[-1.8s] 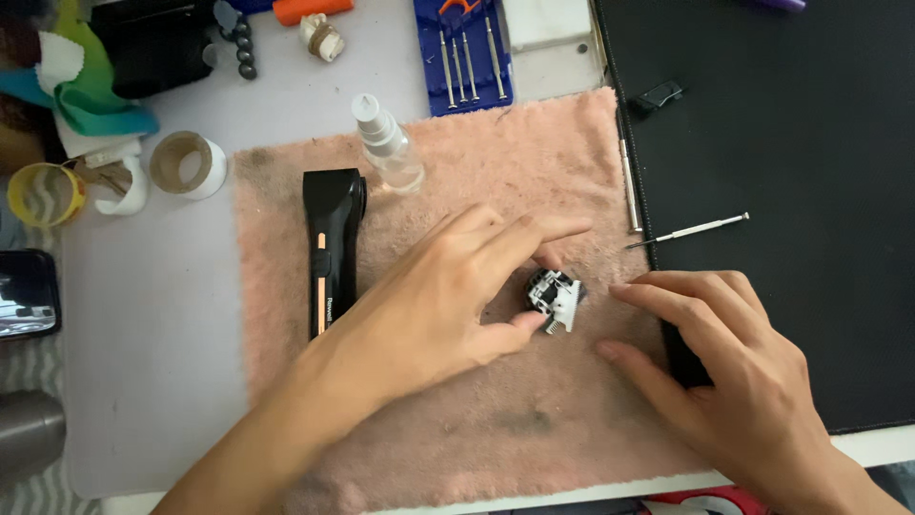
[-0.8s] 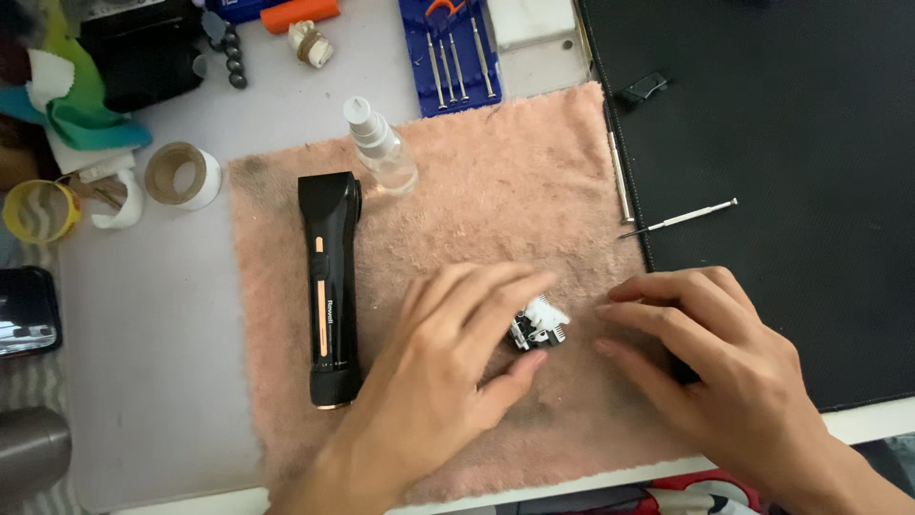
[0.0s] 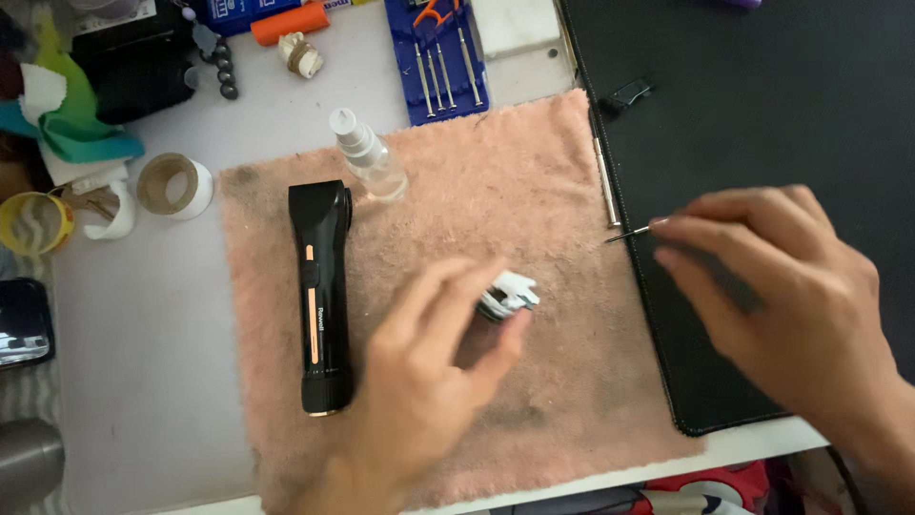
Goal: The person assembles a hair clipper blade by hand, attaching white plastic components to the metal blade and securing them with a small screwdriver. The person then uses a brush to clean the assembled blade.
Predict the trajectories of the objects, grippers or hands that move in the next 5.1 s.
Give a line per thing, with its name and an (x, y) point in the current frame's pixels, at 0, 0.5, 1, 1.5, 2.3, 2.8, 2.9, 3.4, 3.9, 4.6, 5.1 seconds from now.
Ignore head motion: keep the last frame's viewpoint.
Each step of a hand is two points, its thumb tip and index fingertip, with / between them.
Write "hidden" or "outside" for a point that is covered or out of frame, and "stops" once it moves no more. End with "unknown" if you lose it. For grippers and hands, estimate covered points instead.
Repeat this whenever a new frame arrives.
black and white clipper blade assembly: (508, 298) (523, 316) (524, 316) (523, 314) (527, 315) (527, 316) (529, 316) (529, 317) (528, 317) (526, 315) (524, 305)
small silver precision screwdriver: (646, 229) (626, 258) (539, 295) (536, 307) (550, 306) (554, 305) (555, 305) (555, 307) (551, 306) (547, 274) (543, 283)
left hand: (525, 321)/(504, 266) (533, 354)/(520, 306) (527, 345)/(521, 310) (523, 342)/(517, 308) (529, 344)/(520, 325) (530, 341)/(523, 324) (530, 341)/(523, 324) (531, 343)/(525, 321) (529, 343)/(525, 320) (525, 344)/(526, 310) (505, 360)/(529, 313)
right hand: (665, 252)/(659, 234) (642, 262)/(651, 259) (568, 324)/(553, 298) (561, 322)/(554, 308) (565, 313)/(558, 310) (564, 318)/(557, 307) (564, 316)/(559, 308) (566, 315)/(561, 311) (569, 316)/(563, 309) (581, 281)/(570, 272) (594, 297)/(560, 294)

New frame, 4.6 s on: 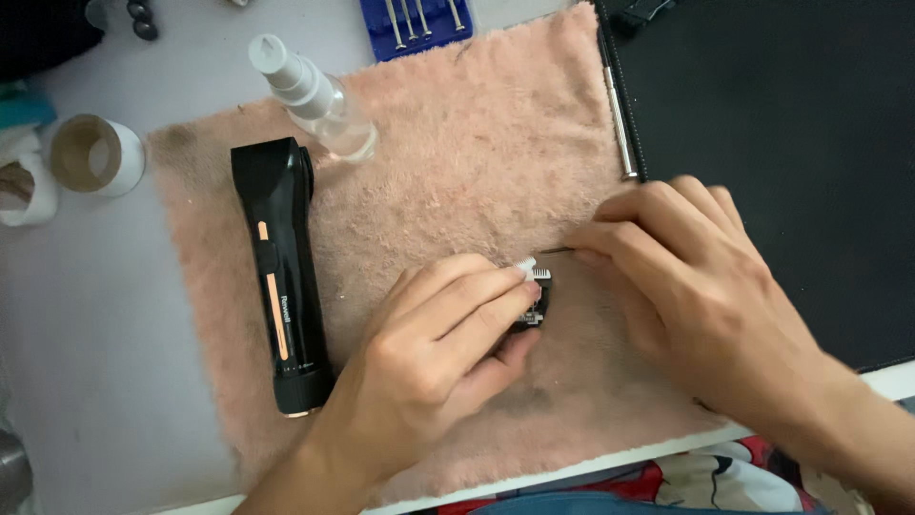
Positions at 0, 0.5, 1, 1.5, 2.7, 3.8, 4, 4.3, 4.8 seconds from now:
black and white clipper blade assembly: (535, 295) (530, 279) (534, 285) (517, 304) (549, 303) stops
small silver precision screwdriver: (563, 249) (562, 268) (567, 282) (575, 284) (573, 309) (592, 313) stops
left hand: (534, 329)/(534, 288) (510, 344)/(537, 290) (515, 331)/(538, 289) (525, 354)/(532, 244) (567, 342)/(555, 293) (579, 344)/(564, 298) (581, 339)/(566, 297) stops
right hand: (597, 246)/(584, 236) (612, 264)/(571, 262) (646, 293)/(576, 278) (600, 293)/(595, 278) (592, 310)/(583, 315) (605, 319)/(590, 319) (608, 316)/(596, 315) (605, 324)/(600, 320) (620, 329)/(599, 319)

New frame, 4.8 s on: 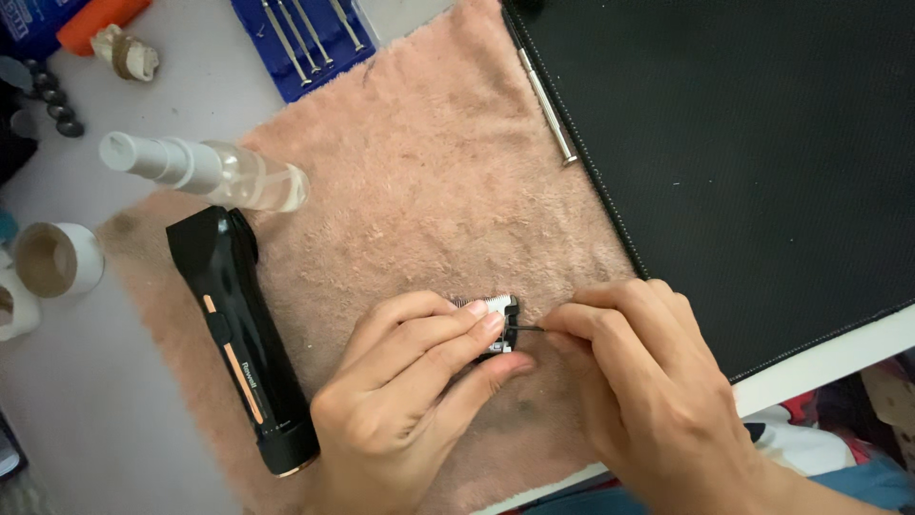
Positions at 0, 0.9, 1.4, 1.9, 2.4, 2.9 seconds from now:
black and white clipper blade assembly: (495, 325) (495, 325) (493, 326) (485, 328) (454, 339) (444, 341)
small silver precision screwdriver: (538, 329) (534, 324) (537, 332) (542, 331) (565, 210) (572, 219)
left hand: (527, 352)/(501, 314) (526, 360)/(498, 316) (524, 359)/(496, 323) (513, 365)/(487, 322) (517, 388)/(415, 285) (458, 379)/(410, 292)
right hand: (572, 333)/(553, 324) (562, 325)/(557, 320) (572, 338)/(552, 326) (574, 334)/(563, 325) (589, 196)/(585, 209) (544, 332)/(534, 292)

